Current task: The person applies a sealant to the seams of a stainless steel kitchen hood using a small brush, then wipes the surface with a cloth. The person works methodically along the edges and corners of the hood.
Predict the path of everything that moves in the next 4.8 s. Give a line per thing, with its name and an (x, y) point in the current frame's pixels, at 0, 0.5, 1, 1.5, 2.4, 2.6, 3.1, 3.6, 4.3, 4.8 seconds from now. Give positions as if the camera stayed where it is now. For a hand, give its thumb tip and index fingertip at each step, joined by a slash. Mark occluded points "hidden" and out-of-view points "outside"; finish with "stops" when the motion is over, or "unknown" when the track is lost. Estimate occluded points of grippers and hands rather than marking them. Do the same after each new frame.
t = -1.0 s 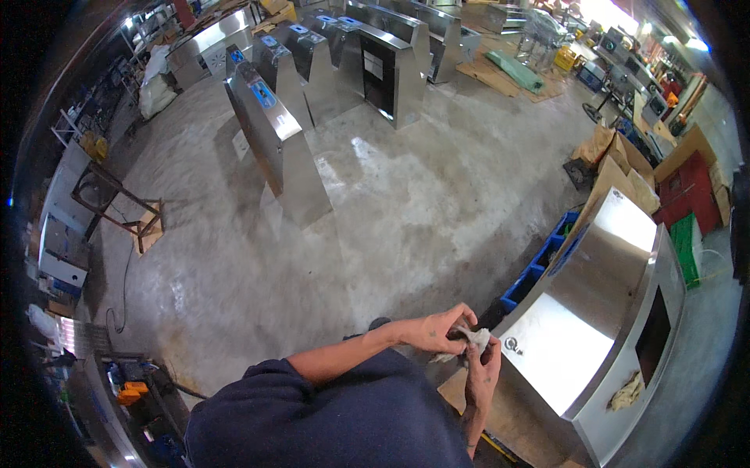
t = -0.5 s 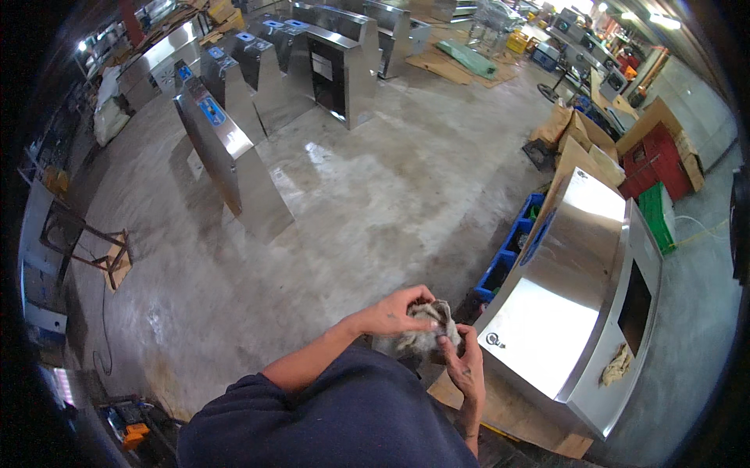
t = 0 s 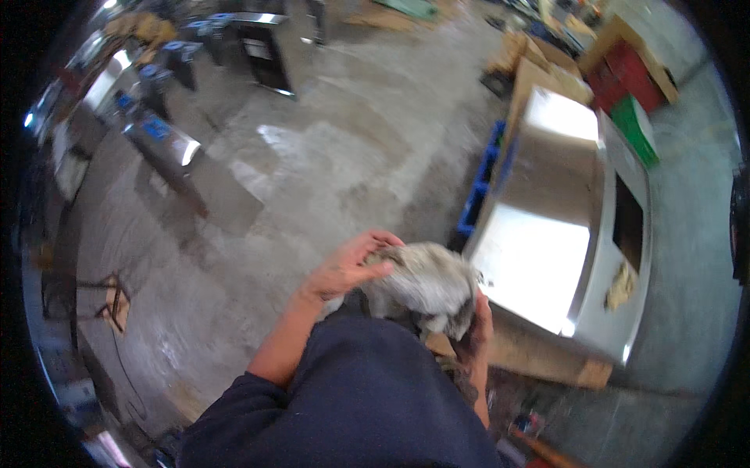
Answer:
grey wiping cloth: (422, 284) (433, 292) (494, 293) (487, 292) (452, 340) (454, 339) (445, 328) (468, 283) (471, 279) (407, 283)
left hand: (391, 269)/(396, 245) (407, 277)/(420, 275) (343, 294)/(348, 286) (311, 307)/(314, 303) (462, 284)/(471, 266) (464, 279)/(472, 264) (471, 262)/(472, 251) (322, 298)/(325, 293) (294, 293)/(296, 288) (298, 277)/(299, 276)
right hand: (474, 294)/(452, 286) (447, 299)/(464, 282) (484, 302)/(494, 292) (483, 302)/(489, 289) (440, 353)/(452, 335) (445, 350)/(457, 334) (437, 335)/(451, 322) (457, 298)/(470, 281) (465, 289)/(470, 282) (400, 296)/(410, 282)

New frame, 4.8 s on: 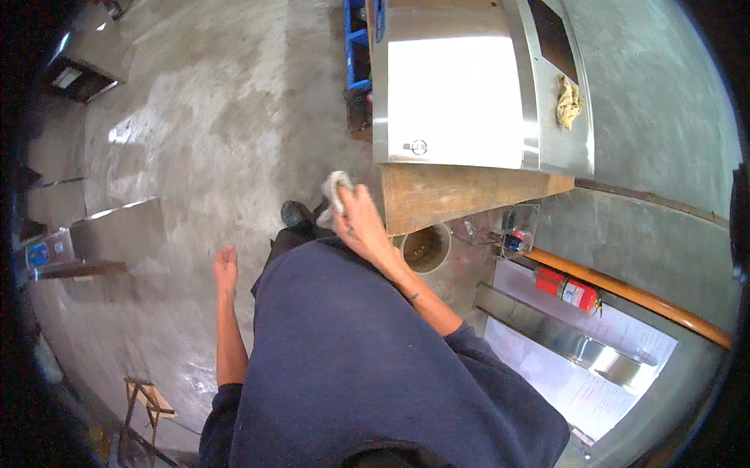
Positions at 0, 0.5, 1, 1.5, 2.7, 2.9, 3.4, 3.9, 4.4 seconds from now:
grey wiping cloth: (335, 193) (263, 111) outside outside outside outside outside outside outside
left hand: (231, 250)/(231, 246) (238, 127)/(254, 86) outside outside outside outside outside outside outside
right hand: (336, 211)/(337, 189) (259, 119)/(261, 121) outside outside outside outside outside outside outside

